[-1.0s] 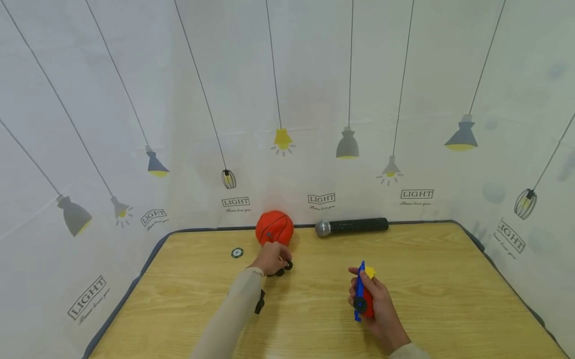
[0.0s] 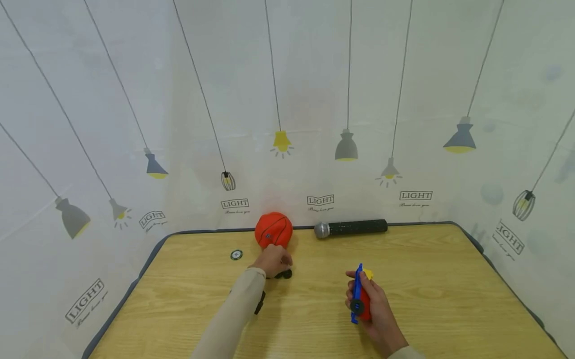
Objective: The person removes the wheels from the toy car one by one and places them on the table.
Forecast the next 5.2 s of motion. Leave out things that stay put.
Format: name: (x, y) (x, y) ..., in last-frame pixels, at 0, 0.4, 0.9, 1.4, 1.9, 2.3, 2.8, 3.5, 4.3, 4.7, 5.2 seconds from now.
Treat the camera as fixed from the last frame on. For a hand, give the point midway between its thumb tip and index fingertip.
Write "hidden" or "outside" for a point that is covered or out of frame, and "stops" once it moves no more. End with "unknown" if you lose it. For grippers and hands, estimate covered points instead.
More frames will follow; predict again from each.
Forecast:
red, yellow and blue toy car: (362, 294) (362, 292) (358, 294) (354, 292) (351, 291) (349, 291) (347, 290) (349, 294) (358, 290) (359, 292) (362, 295)
black toy wheel: (357, 307) (355, 305) (351, 308) (349, 306) (345, 306) (343, 304) (341, 305) (321, 288) (303, 276) (303, 275) (299, 266)
left hand: (292, 262) (310, 263) (344, 295) (351, 296) (350, 298) (350, 298) (352, 301) (334, 281) (307, 270) (305, 265) (300, 258)

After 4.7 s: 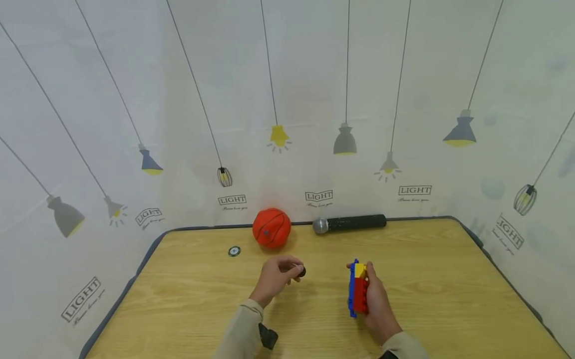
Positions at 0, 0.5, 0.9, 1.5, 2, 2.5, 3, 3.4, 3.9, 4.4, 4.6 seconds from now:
red, yellow and blue toy car: (358, 288) (360, 291) (360, 292) (360, 293) (360, 293) (361, 293) (362, 293) (353, 299) (344, 298) (334, 291) (328, 286)
left hand: (303, 262) (298, 255) (299, 254) (299, 259) (297, 262) (296, 269) (297, 265) (309, 261) (326, 272) (319, 272) (311, 271)
right hand: (357, 258) (358, 260) (358, 262) (361, 263) (359, 263) (360, 262) (358, 261) (338, 268) (327, 270) (326, 263) (324, 266)

